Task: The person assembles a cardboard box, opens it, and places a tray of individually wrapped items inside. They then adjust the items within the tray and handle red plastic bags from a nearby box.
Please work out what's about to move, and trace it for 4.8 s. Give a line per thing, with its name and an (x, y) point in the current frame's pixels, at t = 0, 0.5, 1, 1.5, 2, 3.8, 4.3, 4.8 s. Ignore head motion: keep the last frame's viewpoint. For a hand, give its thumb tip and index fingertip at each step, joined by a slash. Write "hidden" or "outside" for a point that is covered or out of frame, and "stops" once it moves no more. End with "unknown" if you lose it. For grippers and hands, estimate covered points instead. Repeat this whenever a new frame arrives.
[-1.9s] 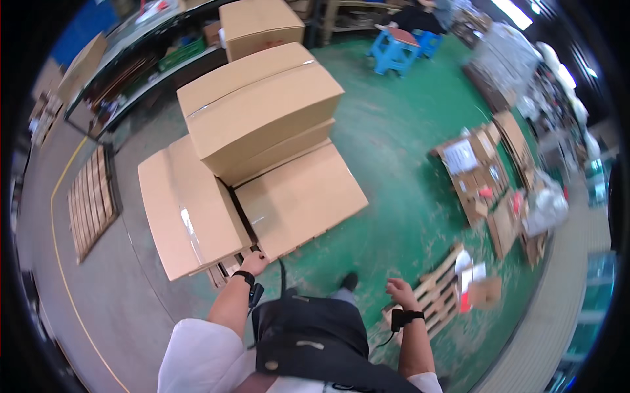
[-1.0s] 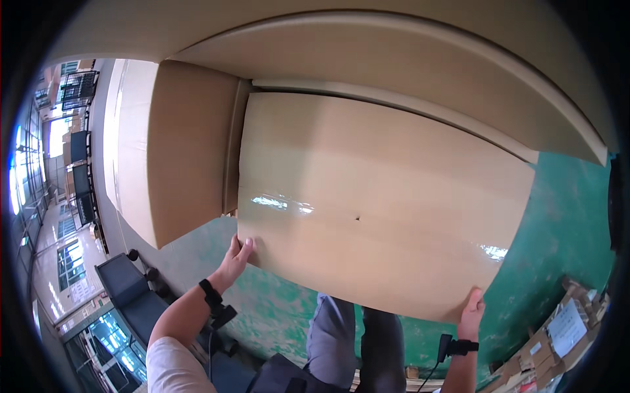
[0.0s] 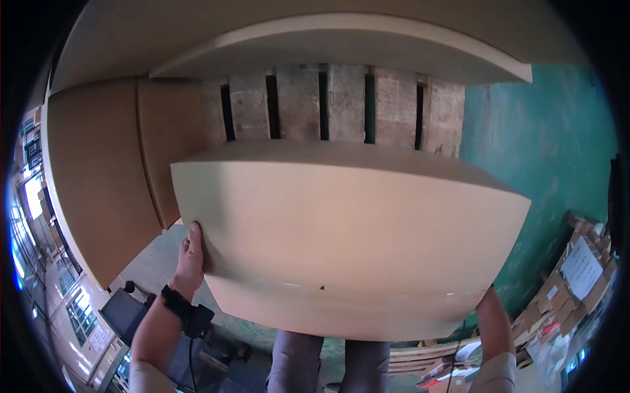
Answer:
large sealed cardboard box: (345, 241) (349, 316) hidden hidden hidden hidden hidden hidden
left hand: (192, 223)/(209, 225) (182, 260)/(202, 264) unknown

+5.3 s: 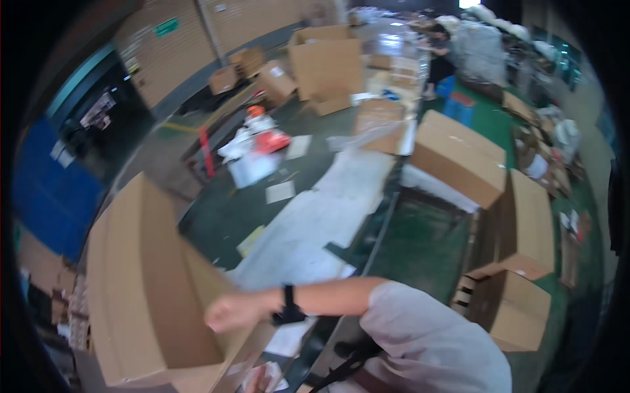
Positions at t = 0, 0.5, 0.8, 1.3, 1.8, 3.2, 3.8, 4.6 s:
large cardboard box of wrapped cups: (458, 157) (458, 157) (458, 157) (467, 164) (464, 164) (465, 152) (449, 189) (461, 168)
small metal cutter blade: hidden hidden hidden hidden hidden (489, 129) (509, 180) (497, 146)
left hand: (270, 381)/(238, 352) (381, 304)/(376, 309) (416, 189)/(409, 185) (424, 146)/(408, 138) (431, 161)/(413, 150) (438, 152)/(425, 146) (406, 147)/(397, 156) (420, 154)/(416, 156)
right hand: (215, 325)/(216, 320) (465, 289)/(466, 283) (485, 251)/(482, 252) (494, 200)/(493, 216) (503, 204)/(504, 215) (491, 132)/(489, 134) (510, 180)/(509, 182) (500, 148)/(499, 148)

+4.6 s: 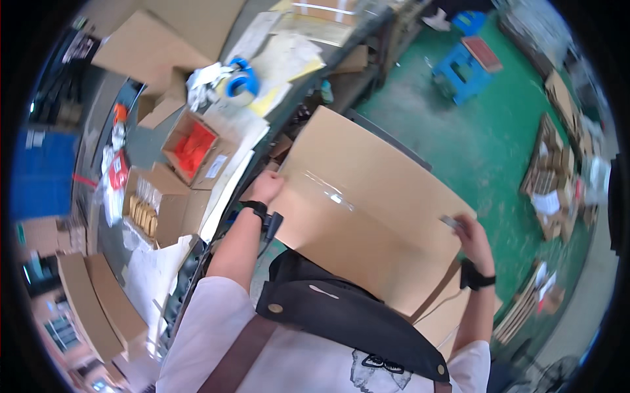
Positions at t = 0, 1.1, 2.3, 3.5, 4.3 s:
large cardboard box of wrapped cups: (369, 208) (321, 185) (347, 181) (379, 216) (351, 221)
small metal cutter blade: (449, 222) (353, 138) (354, 200) (420, 249) hidden
left hand: (285, 179)/(282, 178) (307, 192)/(298, 184) (308, 169)/(302, 176) (297, 163)/(296, 168) (260, 195)/(252, 188)
right hand: (453, 231)/(450, 229) (325, 135)/(323, 131) (346, 198)/(346, 195) (432, 259)/(432, 257) (500, 251)/(498, 245)

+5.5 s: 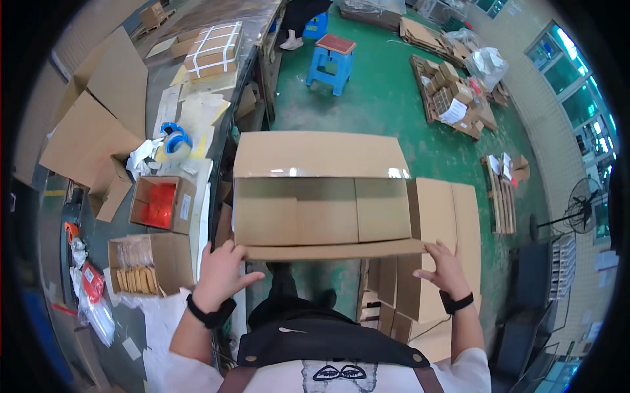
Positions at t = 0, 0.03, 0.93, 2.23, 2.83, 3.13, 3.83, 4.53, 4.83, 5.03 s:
large cardboard box of wrapped cups: (323, 201) (327, 202) (317, 195) (298, 162) (299, 171) (321, 176) (322, 184) (315, 182) (327, 179) (327, 179)
flat cardboard sheet: hidden hidden hidden hidden (293, 187) (293, 187) (319, 179) (172, 92) (182, 92) (182, 92)
translucent plastic liner bag: hidden hidden hidden hidden hidden hidden (251, 166) (251, 166) (321, 172) (326, 179)
left hand: (254, 265)/(247, 255) (263, 268)/(254, 254) (280, 229)/(271, 245) (320, 195)/(317, 180) (210, 176)/(210, 160) (262, 207)/(244, 192) (276, 198)/(268, 198) (163, 133)/(174, 131) (317, 201)/(315, 193) (329, 243)/(333, 232)
right hand: (425, 261)/(432, 245) (423, 265)/(430, 247) (367, 260)/(365, 260) (342, 101)/(348, 102) (339, 200)/(346, 195) (416, 191)/(424, 189) (399, 228)/(406, 218) (389, 224)/(392, 217) (341, 203)/(344, 184) (330, 188)/(330, 185)

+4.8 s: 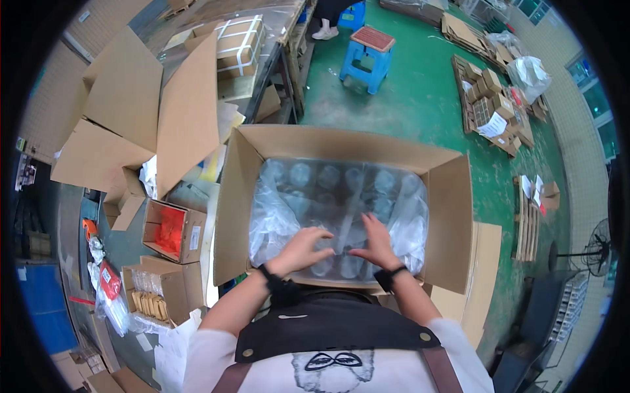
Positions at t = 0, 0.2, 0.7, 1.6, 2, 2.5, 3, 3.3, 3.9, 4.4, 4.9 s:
large cardboard box of wrapped cups: (343, 211) (343, 211) (343, 211) (348, 203) (344, 209) (349, 211) (353, 228) (369, 241) (423, 228) (448, 215) (449, 222)
translucent plastic liner bag: (338, 216) (345, 216) (334, 199) (346, 184) (341, 200) (345, 199) (350, 228) (344, 230) (421, 222) (437, 201) (439, 211)
left hand: (328, 251)/(328, 239) (340, 279)/(346, 267) (253, 126)/(228, 108) (279, 128)/(271, 117) (261, 117)/(252, 131) (321, 228)/(328, 187) (267, 314)/(258, 302) (262, 253)/(251, 245) (444, 177)/(456, 166) (436, 170)/(453, 157) (453, 156)/(452, 152)
right hand: (357, 243)/(363, 223) (348, 224)/(349, 221) (327, 221)/(331, 206) (441, 140)/(448, 137) (458, 153)/(447, 158) (385, 222)/(394, 202) (431, 326)/(434, 325) (416, 258)/(429, 240) (438, 278)/(438, 277) (448, 292)/(446, 286) (463, 279)/(460, 276)

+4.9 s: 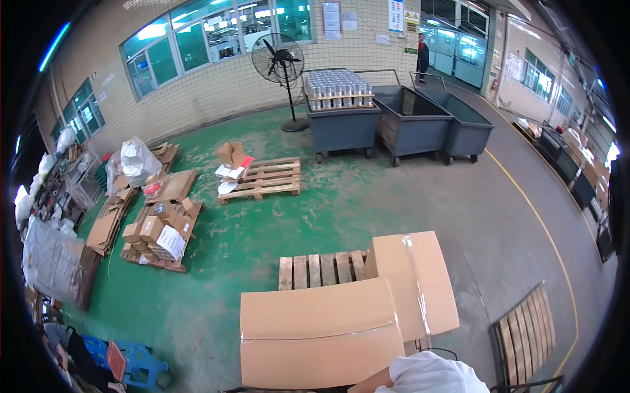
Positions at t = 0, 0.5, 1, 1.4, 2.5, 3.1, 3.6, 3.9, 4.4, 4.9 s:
left hand: outside (179, 392)/(177, 392) (175, 389)/(171, 383) outside/(186, 391) outside unknown
right hand: outside outside outside outside (301, 390)/(300, 389) unknown

